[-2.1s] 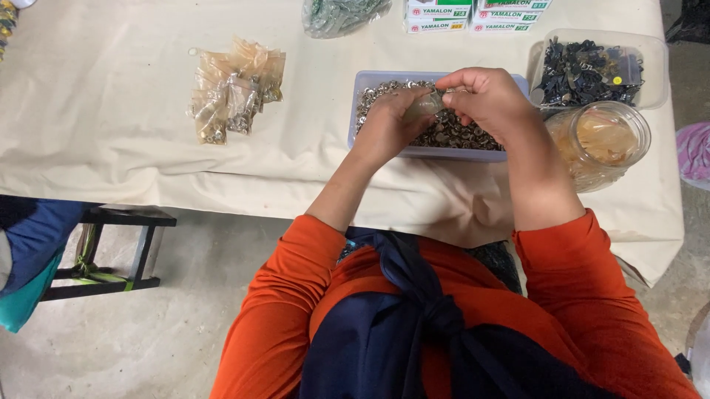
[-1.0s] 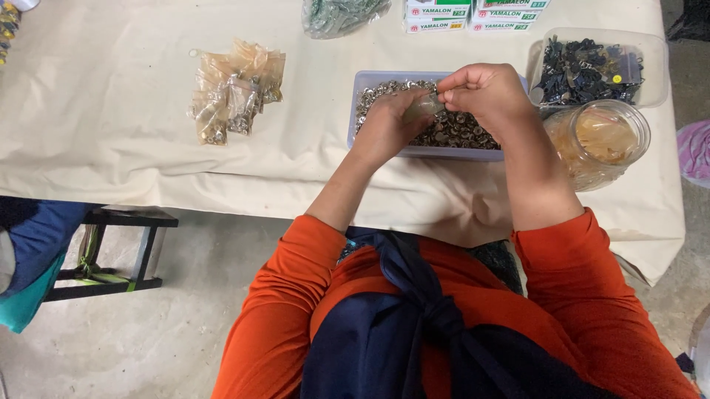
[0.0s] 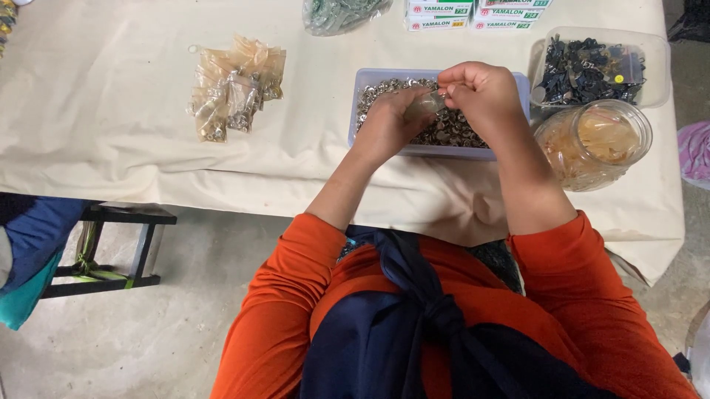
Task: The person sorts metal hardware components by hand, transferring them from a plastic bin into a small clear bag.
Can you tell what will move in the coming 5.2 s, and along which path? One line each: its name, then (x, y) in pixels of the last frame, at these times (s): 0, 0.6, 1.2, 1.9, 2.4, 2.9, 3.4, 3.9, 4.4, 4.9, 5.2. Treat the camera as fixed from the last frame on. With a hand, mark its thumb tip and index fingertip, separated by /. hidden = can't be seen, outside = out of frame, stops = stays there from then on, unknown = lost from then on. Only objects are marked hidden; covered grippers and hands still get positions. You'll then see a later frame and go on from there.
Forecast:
handful of silver metal fasteners: hidden hidden hidden (465, 97) (466, 88) (445, 95) (446, 97) (441, 98) (439, 99) (478, 89) (472, 102)
right hand: (451, 87)/(439, 81) (457, 92)/(433, 82) (448, 124)/(445, 107) (468, 99)/(461, 85) (467, 86)/(461, 80) (449, 93)/(439, 84) (448, 94)/(445, 92) (443, 95)/(441, 93) (443, 96)/(436, 90) (481, 86)/(476, 70) (465, 85)/(458, 74)

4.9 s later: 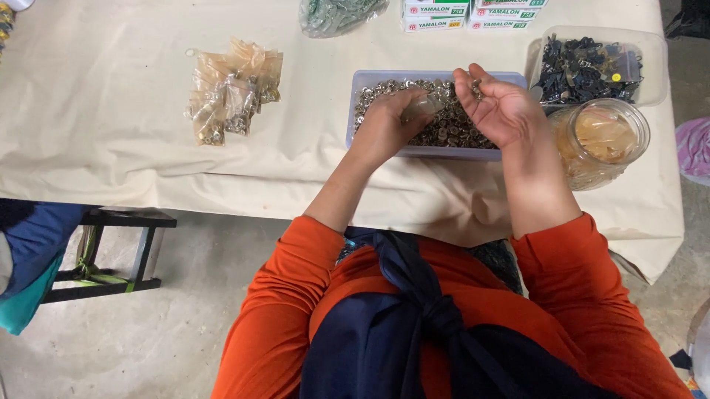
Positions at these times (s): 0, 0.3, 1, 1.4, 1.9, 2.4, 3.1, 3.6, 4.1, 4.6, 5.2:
handful of silver metal fasteners: (476, 89) (470, 102) hidden hidden hidden hidden hidden hidden hidden hidden hidden
right hand: (479, 86)/(473, 70) (462, 85)/(455, 74) (459, 86)/(452, 67) (447, 98)/(429, 72) (441, 75)/(430, 55) (450, 124)/(450, 110) (443, 98)/(439, 92) (439, 88)/(436, 87) (452, 97)/(443, 92) (455, 106)/(450, 101) (443, 92)/(438, 90)

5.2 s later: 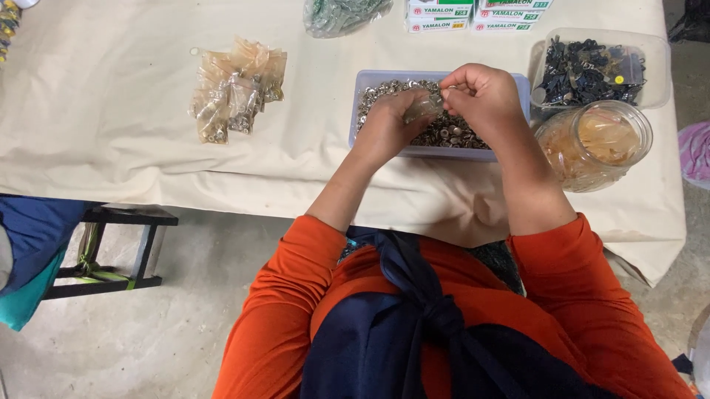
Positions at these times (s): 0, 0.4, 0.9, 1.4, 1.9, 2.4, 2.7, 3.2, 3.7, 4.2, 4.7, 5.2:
left hand: (431, 117)/(433, 105) (429, 119)/(435, 102) (431, 118)/(434, 103) (431, 118)/(429, 88) (431, 120)/(430, 93) (431, 121)/(431, 94) (432, 120)/(432, 95) (432, 121)/(432, 96) (432, 122)/(432, 92) (432, 122)/(430, 96) (431, 121)/(432, 94) (430, 117)/(424, 86)
right hand: (447, 92)/(442, 90) (444, 97)/(437, 93) (443, 96)/(435, 87) (444, 112)/(441, 104) (464, 86)/(462, 85) (443, 95)/(441, 92) (442, 95)/(439, 92) (446, 99)/(439, 97) (453, 115)/(451, 112) (442, 97)/(438, 90) (439, 95)/(436, 89) (455, 116)/(449, 109)

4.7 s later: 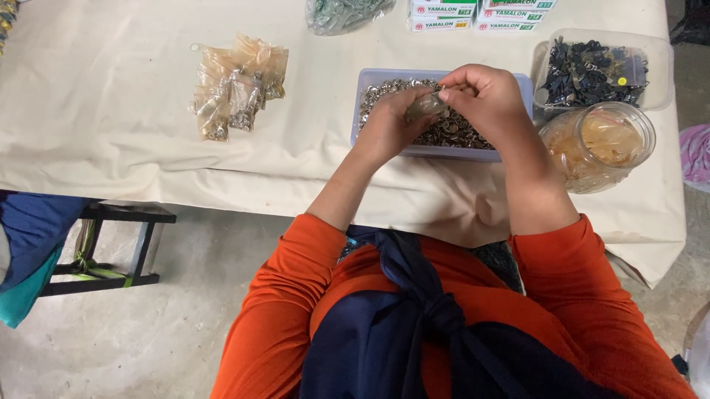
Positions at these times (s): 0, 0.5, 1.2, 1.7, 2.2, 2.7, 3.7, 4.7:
left hand: (435, 120)/(435, 93) (433, 116)/(428, 85) (435, 121)/(431, 89) (434, 119)/(429, 92) (432, 118)/(429, 90) (432, 117)/(430, 92) (431, 117)/(417, 116) (432, 118)/(437, 115)
right hand: (443, 94)/(440, 88) (458, 116)/(452, 108) (461, 99)/(459, 97) (448, 112)/(444, 111) (454, 91)/(451, 94) (461, 105)/(436, 100) (436, 91)/(435, 92) (428, 88)/(431, 91)

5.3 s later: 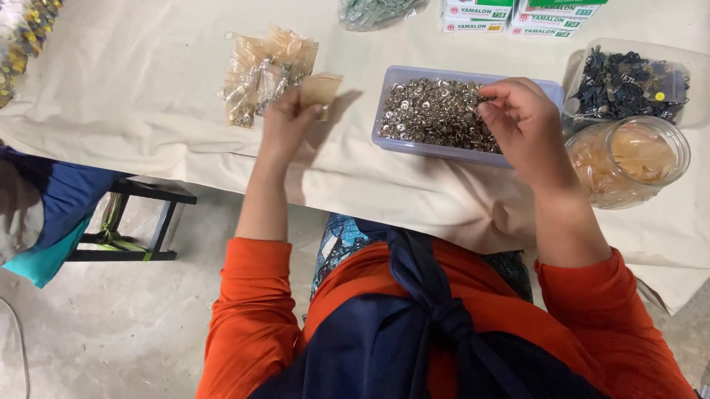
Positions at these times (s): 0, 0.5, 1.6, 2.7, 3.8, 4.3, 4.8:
small clear plastic bag: (315, 92) (259, 95) stops
small clear plastic bag: hidden hidden (656, 148) (458, 135) (437, 204) (427, 210) (425, 167)
left hand: (319, 109)/(320, 102) (245, 119)/(247, 97) (396, 109)/(399, 86) (445, 117)/(459, 109) (451, 180)/(463, 176) (448, 205)/(450, 204) (437, 159)/(451, 139)
right hand: (483, 100)/(482, 93) (616, 125)/(620, 115) (691, 116)/(693, 123) (489, 142)/(487, 144) (450, 188)/(445, 179) (450, 200)/(442, 201) (473, 126)/(459, 120)

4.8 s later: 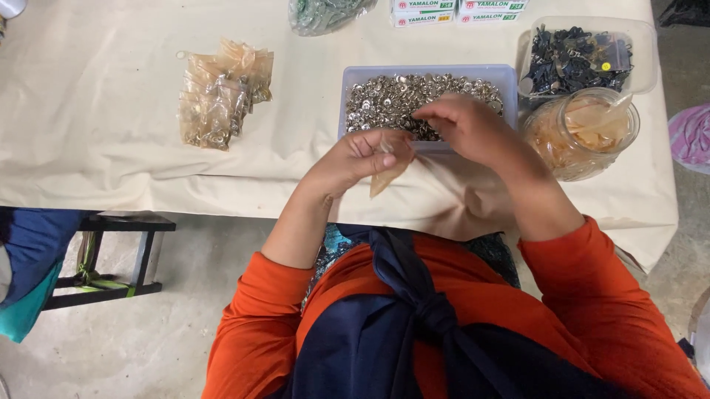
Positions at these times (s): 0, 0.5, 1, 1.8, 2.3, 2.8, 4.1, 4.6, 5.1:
small clear plastic bag: (388, 168) (388, 90) (404, 106) stops
handful of silver metal fasteners: hidden hidden hidden (446, 95) (447, 93) (430, 97) (433, 97) (426, 95) (427, 95)
left hand: (399, 159)/(410, 138) (402, 96)/(397, 65) (418, 118)/(418, 83) (417, 123)/(415, 89) (417, 125)/(415, 90) (418, 124)/(420, 94) stops
right hand: (431, 122)/(416, 117) (428, 121)/(423, 130) (441, 128)/(430, 118) (445, 94)/(443, 91) (448, 94)/(444, 88) (433, 96)/(426, 93) (429, 103)/(412, 91) (437, 93)/(414, 90) (434, 96)/(414, 89)

